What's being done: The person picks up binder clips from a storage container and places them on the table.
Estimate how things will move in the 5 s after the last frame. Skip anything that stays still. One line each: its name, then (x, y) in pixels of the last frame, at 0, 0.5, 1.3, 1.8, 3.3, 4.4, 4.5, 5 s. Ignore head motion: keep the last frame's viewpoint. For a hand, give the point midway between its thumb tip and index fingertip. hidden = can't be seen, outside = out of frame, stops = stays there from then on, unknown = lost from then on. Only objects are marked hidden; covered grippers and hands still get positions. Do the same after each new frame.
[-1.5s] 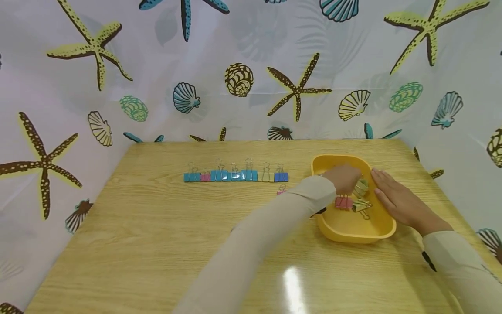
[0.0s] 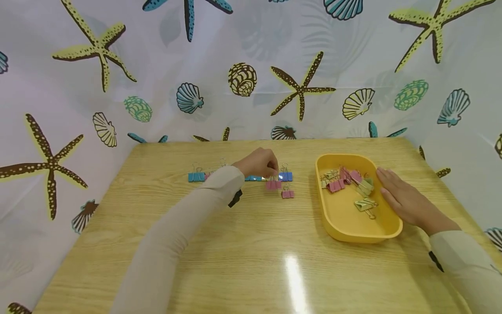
left hand: (277, 175) (275, 181) (280, 180) (279, 181) (281, 180) (338, 161) (339, 163) (344, 174)

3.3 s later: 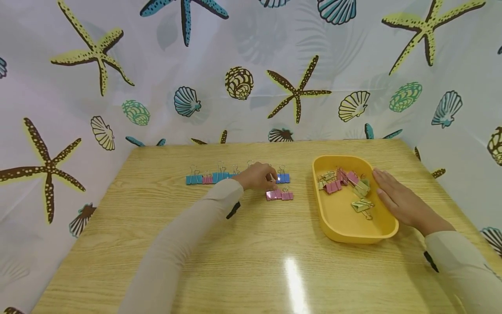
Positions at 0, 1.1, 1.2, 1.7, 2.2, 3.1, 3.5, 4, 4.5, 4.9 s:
large pink binder clip: (333, 187) (333, 187) (333, 187) (333, 187) (335, 188) (341, 193) (335, 185) (299, 177) (262, 186) (255, 195)
left hand: (278, 182) (334, 163) (335, 164) (341, 175) (336, 176) (341, 178) (337, 172) (302, 164) (266, 173) (260, 181)

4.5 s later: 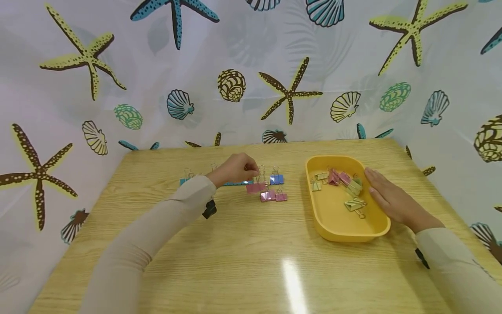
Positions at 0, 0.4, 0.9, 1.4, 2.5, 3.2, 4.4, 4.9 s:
large pink binder clip: (256, 188) (249, 197) stops
left hand: (259, 175) (254, 182) (255, 182) (258, 182) (297, 178) (318, 175) (329, 177) unknown

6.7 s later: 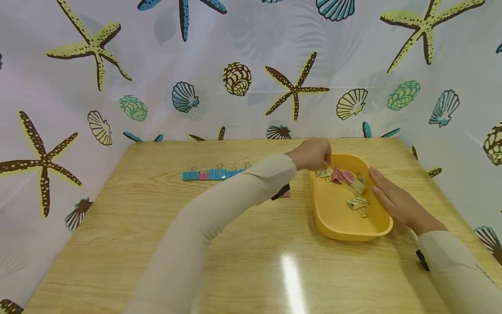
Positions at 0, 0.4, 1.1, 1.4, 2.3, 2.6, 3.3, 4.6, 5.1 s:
small yellow binder clip: (322, 174) (289, 170) (235, 191) stops
left hand: (322, 166) (291, 163) (240, 182) (241, 184) (244, 183) (244, 180) (309, 166) (364, 189) (365, 192)

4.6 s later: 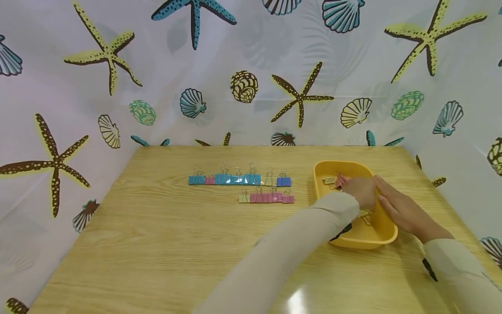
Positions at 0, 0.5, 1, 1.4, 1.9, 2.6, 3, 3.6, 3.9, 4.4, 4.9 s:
medium yellow binder clip: (364, 213) (363, 209) (362, 204) (361, 200) (325, 190) (241, 191) (225, 197) (230, 196) stops
left hand: (369, 197) (370, 199) (372, 191) (359, 186) (325, 176) (245, 178) (231, 183) (236, 184) (237, 185) (235, 184) (240, 165)

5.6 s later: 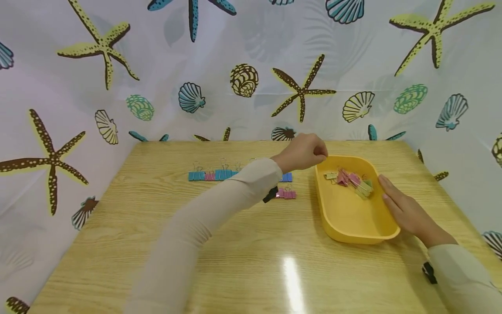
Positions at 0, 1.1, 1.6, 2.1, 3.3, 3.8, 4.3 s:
large yellow binder clip: (365, 189) (365, 189) (365, 189) (367, 193) (361, 194) (350, 186) (321, 179)
left hand: (324, 158) (354, 173) (351, 180) (353, 186) (364, 178) (354, 171) (325, 163)

